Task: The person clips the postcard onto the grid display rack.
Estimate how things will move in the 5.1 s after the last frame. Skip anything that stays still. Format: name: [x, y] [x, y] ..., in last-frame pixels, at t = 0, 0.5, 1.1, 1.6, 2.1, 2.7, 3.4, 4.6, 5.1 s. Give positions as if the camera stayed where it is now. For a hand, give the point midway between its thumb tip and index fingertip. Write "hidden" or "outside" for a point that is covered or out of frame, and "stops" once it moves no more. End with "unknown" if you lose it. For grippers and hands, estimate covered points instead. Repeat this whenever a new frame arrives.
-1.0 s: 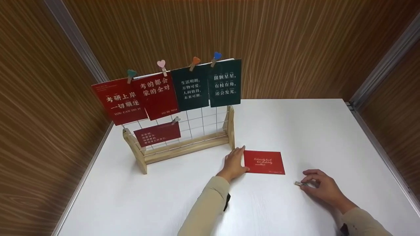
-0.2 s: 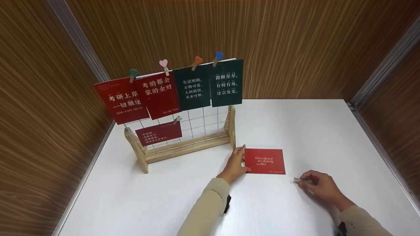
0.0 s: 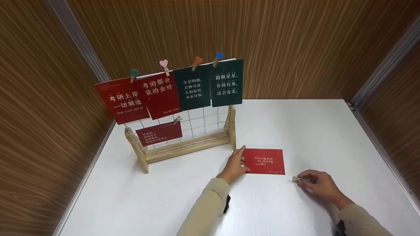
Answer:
red postcard with white cursive script: [264, 161] [263, 162] [256, 163] [239, 156] [225, 149] [212, 141] [209, 132] [208, 126] [208, 126]
small wooden clothespin: [298, 179] [289, 172] [280, 163] [270, 156] [260, 149] [248, 139] [237, 128] [225, 111] [224, 111]
left hand: [250, 155] [249, 155] [242, 156] [225, 152] [211, 146] [199, 139] [195, 132] [195, 124] [194, 123]
right hand: [301, 179] [294, 169] [285, 160] [276, 155] [266, 147] [253, 136] [243, 126] [232, 108] [233, 106]

